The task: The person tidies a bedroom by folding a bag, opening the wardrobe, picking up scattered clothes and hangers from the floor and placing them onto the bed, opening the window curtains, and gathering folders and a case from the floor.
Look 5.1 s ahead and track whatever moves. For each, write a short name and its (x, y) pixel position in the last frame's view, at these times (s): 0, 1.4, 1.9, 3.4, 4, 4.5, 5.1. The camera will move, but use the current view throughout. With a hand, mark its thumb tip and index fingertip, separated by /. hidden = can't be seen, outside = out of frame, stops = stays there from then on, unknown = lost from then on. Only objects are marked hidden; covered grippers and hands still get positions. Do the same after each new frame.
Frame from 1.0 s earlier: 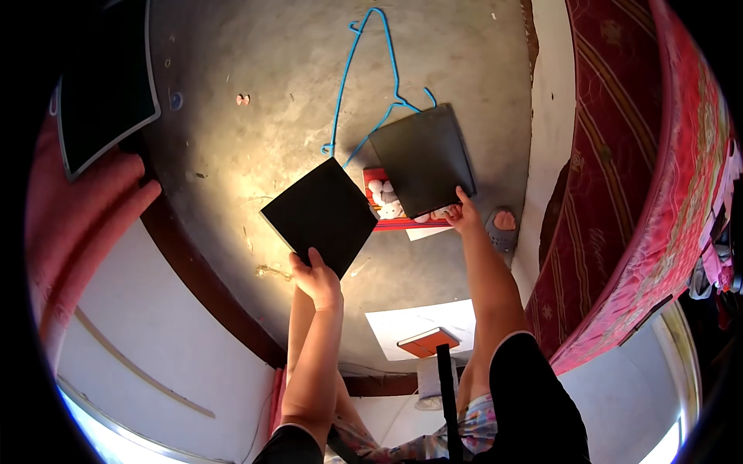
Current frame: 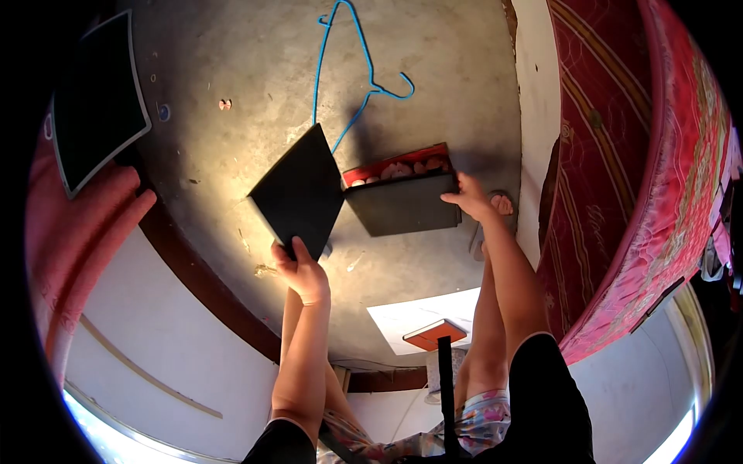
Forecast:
square black album: (298, 195) (259, 256) hidden hidden hidden hidden hidden
black leather folder: (404, 204) (443, 314) hidden outside hidden hidden outside
red picture album: (398, 169) (463, 368) hidden hidden hidden hidden hidden
left hand: (293, 236)/(290, 234) (249, 292)/(239, 284) unknown
right hand: (442, 194)/(446, 178) (490, 359)/(517, 327) unknown

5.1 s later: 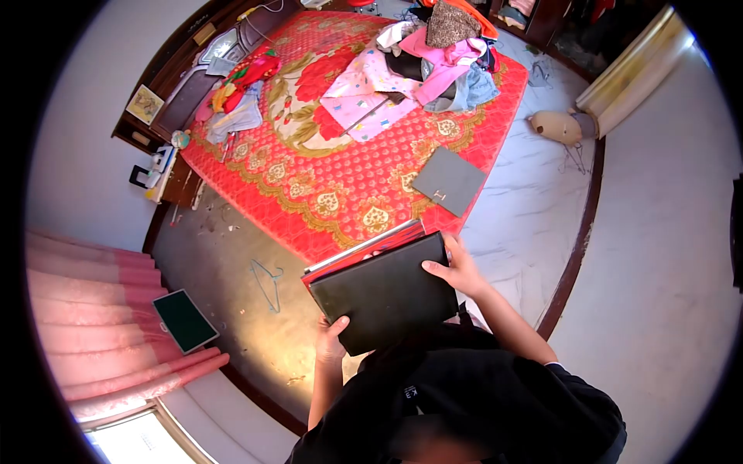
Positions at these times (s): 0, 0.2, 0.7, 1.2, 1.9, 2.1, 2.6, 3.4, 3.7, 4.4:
black leather folder: (384, 293) (387, 286) (461, 198) (463, 188) (495, 203) (495, 203) (495, 203) (495, 203) hidden hidden
red picture album: (366, 255) (371, 245) (455, 171) (475, 167) hidden hidden hidden hidden hidden hidden
reddish-brown album: (438, 386) (438, 386) (438, 386) (438, 386) (438, 386) (438, 386) (438, 386) (438, 386) (438, 386) (458, 382)
left hand: (346, 316)/(344, 298) (351, 302)/(352, 289) (437, 195)/(428, 192) (443, 228)/(431, 226) (532, 416)/(526, 417) (543, 419)/(538, 420) (521, 428)/(516, 429) (493, 420)/(494, 419) (479, 388)/(482, 387) (482, 378)/(485, 375)
right hand: (426, 264)/(433, 235) (428, 262)/(430, 243) (481, 200)/(478, 199) (486, 206)/(486, 209) (505, 329)/(499, 327) (502, 364)/(497, 361) (476, 341)/(471, 339) (464, 373)/(463, 374) (453, 366)/(448, 364) (454, 367)/(447, 360)

